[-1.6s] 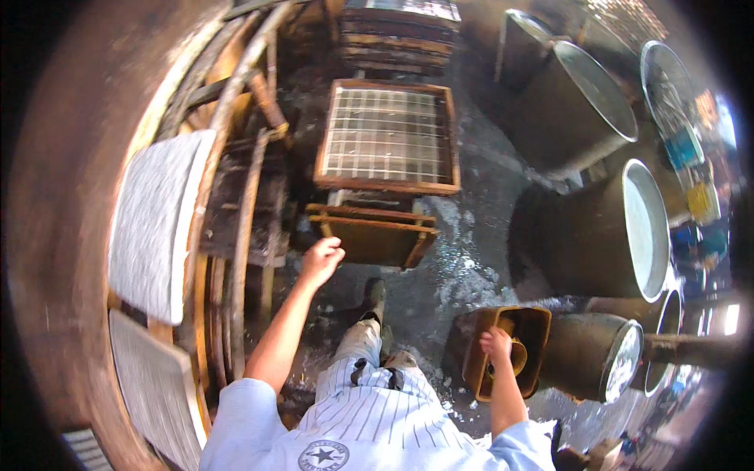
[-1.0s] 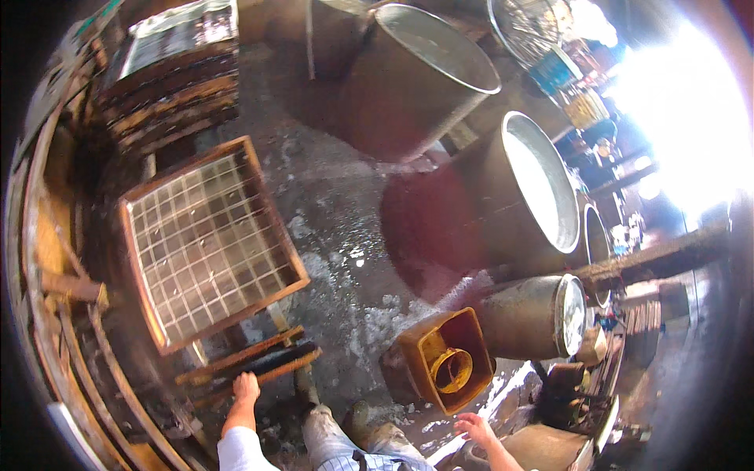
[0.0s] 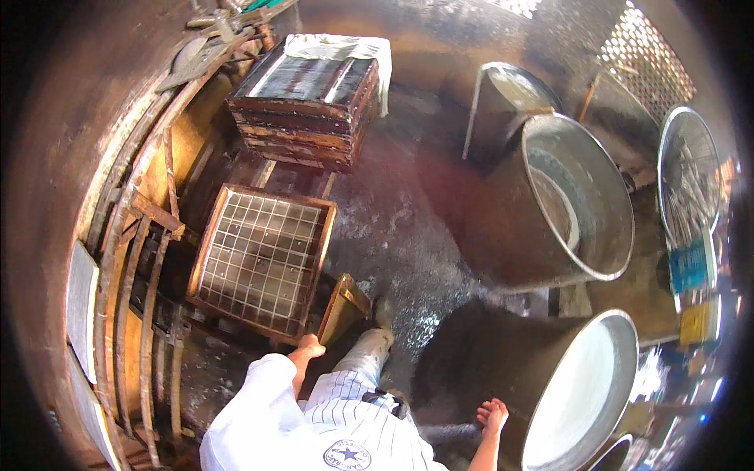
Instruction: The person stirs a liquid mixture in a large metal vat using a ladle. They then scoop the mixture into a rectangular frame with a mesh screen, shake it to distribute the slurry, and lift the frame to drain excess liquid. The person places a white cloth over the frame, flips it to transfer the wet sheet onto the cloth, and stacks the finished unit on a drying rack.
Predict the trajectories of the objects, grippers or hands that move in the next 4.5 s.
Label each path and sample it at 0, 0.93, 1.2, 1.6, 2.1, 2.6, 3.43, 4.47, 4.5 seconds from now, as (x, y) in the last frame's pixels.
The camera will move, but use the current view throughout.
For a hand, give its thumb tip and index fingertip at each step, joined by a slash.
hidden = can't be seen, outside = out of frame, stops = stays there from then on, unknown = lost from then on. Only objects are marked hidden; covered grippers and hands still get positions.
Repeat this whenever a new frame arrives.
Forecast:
brown wooden board with battens: (336, 320) (367, 214) stops
small cream cloth: (344, 49) (344, 49) (344, 49) (330, 64) (334, 59) (342, 72) outside (286, 264) (286, 264)
blue-grey pressing lid: (306, 80) (306, 80) (306, 80) (306, 80) (306, 80) (306, 80) (306, 80) (325, 83) (320, 82)
left hand: (321, 350)/(315, 345) (374, 201)/(374, 205) (363, 57)/(357, 54) (354, 81)/(348, 81) (356, 66)/(351, 67) (325, 55)/(302, 56) outside (333, 123)/(339, 143) (335, 112)/(343, 133)
right hand: (493, 404)/(494, 399) (486, 150)/(485, 151) (399, 59)/(395, 54) (358, 69)/(352, 63) (360, 55)/(355, 48) (390, 54)/(386, 50) outside (374, 48)/(369, 43) (373, 46)/(368, 42)

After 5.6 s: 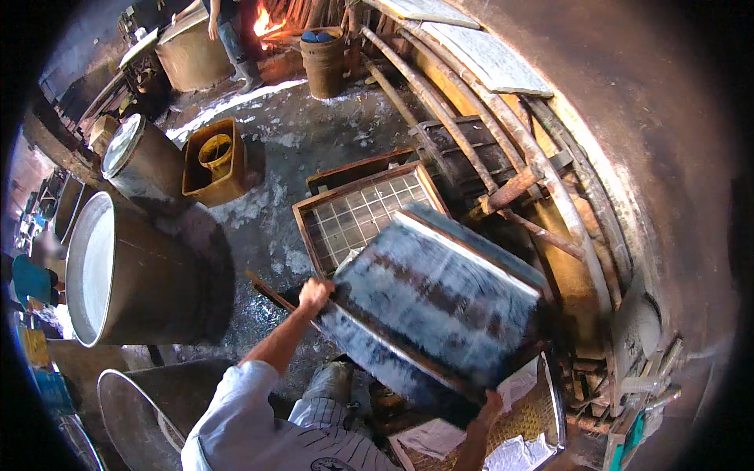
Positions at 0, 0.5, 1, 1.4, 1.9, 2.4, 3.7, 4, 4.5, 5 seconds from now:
blue-grey pressing lid: (426, 309) (375, 248) (392, 250) (392, 250) (392, 250) (392, 250) (392, 250) hidden hidden hidden
woven bamboo mat: (524, 422) (524, 422) (524, 422) (524, 422) (524, 422) (524, 422) (447, 266) (393, 259) stops
large white lining cloth: (512, 453) (512, 453) (512, 453) (492, 466) (493, 451) (471, 470) (488, 457) (488, 457) (492, 459) (493, 452)
left hand: (329, 291)/(329, 290) (296, 232)/(292, 233) (441, 314)/(451, 295) (419, 450)/(438, 434) (356, 377)/(354, 372) (450, 427)/(467, 420) (333, 229)/(348, 199) (315, 274)/(322, 251) (406, 435)/(429, 431) (461, 374)/(466, 371)
right hand: (491, 391)/(488, 390) (404, 322)/(402, 323) (511, 358)/(525, 350) (483, 384)/(500, 385) (495, 396)/(502, 386) (496, 466)/(506, 456) (480, 423)/(512, 413) (395, 386)/(404, 376) outside outside

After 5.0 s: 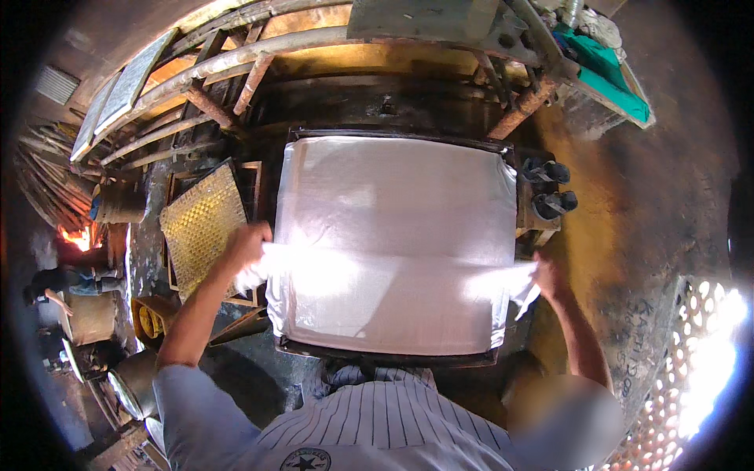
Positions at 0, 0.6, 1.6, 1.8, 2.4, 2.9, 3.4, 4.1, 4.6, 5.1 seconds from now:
brown wooden board with battens: (239, 326) (239, 326) (239, 326) (239, 326) (239, 326) (239, 326) (239, 326) (239, 326) (241, 329) (282, 355)
large white lining cloth: (392, 253) (399, 94) (385, 313) (385, 367) (391, 247) (386, 246) (396, 246) (378, 247) (397, 243) (397, 243)
left hand: (266, 247)/(267, 240) (210, 44)/(244, 30) (288, 318)/(285, 301) (282, 397)/(288, 387) (273, 211)/(274, 219) (237, 198)/(236, 201) (225, 280)/(225, 278) (294, 339)/(291, 334) (267, 314)/(261, 307) (307, 370)/(309, 362)
right hand: (530, 269)/(535, 260) (598, 68)/(582, 55) (505, 323)/(504, 313) (502, 407)/(498, 404) (510, 234)/(515, 219) (533, 227)/(533, 230) (538, 296)/(544, 296) (476, 384)/(474, 384) (445, 429)/(450, 425) (414, 454)/(416, 450)

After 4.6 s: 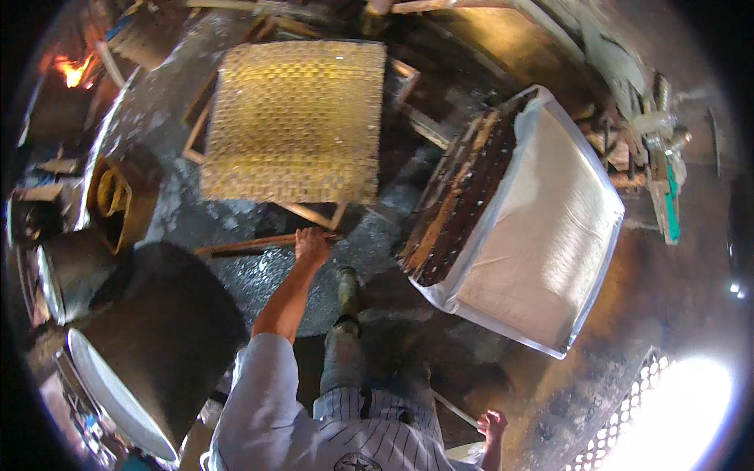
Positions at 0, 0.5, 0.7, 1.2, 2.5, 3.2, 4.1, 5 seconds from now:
brown wooden board with battens: (269, 245) (319, 297) (429, 357) (589, 371) (541, 231) (554, 233) (540, 244) (557, 272)
large white lining cloth: (530, 230) (530, 230) (530, 230) (530, 230) (530, 230) (530, 230) (459, 162) (537, 171)
dark wooden mould with grid bottom: (518, 224) (518, 224) (518, 224) (518, 224) (518, 224) (518, 224) (519, 235) (547, 268)
left hand: (324, 239)/(318, 229) (358, 327)/(360, 317) (443, 380)/(451, 369) (510, 418)/(512, 389) (522, 196)/(526, 166) (528, 207)/(520, 176) (480, 297)/(473, 289) (541, 237)/(534, 229)
right hand: (487, 415)/(490, 411) (436, 439)/(435, 435) (445, 413)/(442, 410) (562, 428)/(564, 415) (573, 245)/(592, 233) (568, 149)/(572, 130) (598, 185)/(609, 176) (562, 342)/(559, 338)

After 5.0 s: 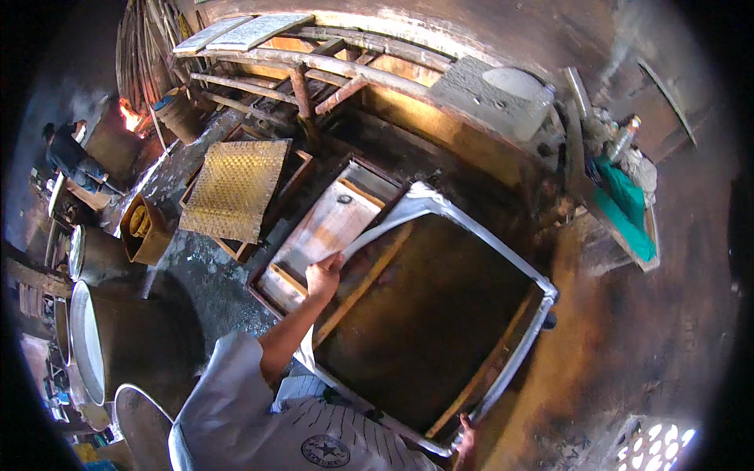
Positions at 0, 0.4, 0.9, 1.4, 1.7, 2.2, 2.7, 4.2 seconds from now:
large white lining cloth: (395, 218) (372, 268) (262, 344) (194, 295) (203, 316) (268, 357) (321, 388) (285, 250)
dark wooden mould with grid bottom: (424, 320) (416, 322) (434, 321) (339, 236) (326, 263) (343, 269) (335, 275) (334, 279)
left hand: (342, 259)/(339, 254) (465, 380)/(463, 349) (526, 368)/(516, 312) (278, 272)/(306, 265) (259, 316)/(279, 314) (273, 343)/(271, 336) (206, 295)/(201, 286) (244, 251)/(250, 248)
right hand: (461, 415)/(467, 413) (487, 402)/(475, 389) (528, 413)/(535, 383) (208, 305)/(228, 274) (244, 336)/(238, 312) (396, 405)/(403, 396) (356, 409)/(358, 403) (447, 331)/(447, 328)

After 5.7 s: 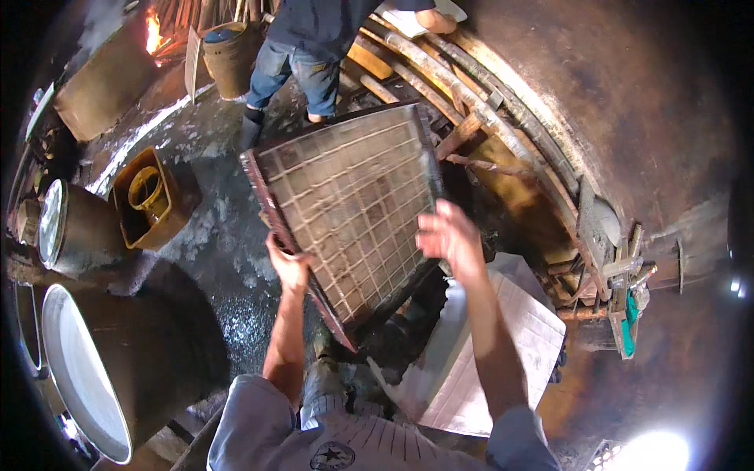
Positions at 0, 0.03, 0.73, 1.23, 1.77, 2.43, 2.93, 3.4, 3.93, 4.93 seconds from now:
large white lining cloth: (495, 353) (495, 353) (495, 353) (495, 353) (474, 362) (481, 363) (539, 369) (541, 375) (566, 396) (540, 401)
dark wooden mould with grid bottom: (348, 218) (347, 216) (371, 216) (378, 224) stops
left hand: (309, 258)/(283, 235) (299, 245)/(275, 227) (355, 303)/(333, 287) (364, 316)/(344, 303) (394, 367)/(388, 363) (413, 413)/(405, 409) (488, 452)/(483, 442) (531, 458)/(529, 448) (582, 464)/(574, 462) (487, 450)/(485, 443)
right hand: (453, 217)/(444, 208) (450, 238)/(443, 228) (491, 395)/(489, 385) (510, 378)/(508, 370) (466, 281)/(462, 278) (506, 239)/(508, 235) (596, 291)/(601, 290) (606, 308)/(602, 299) (639, 343)/(636, 336) (564, 370)/(565, 365)

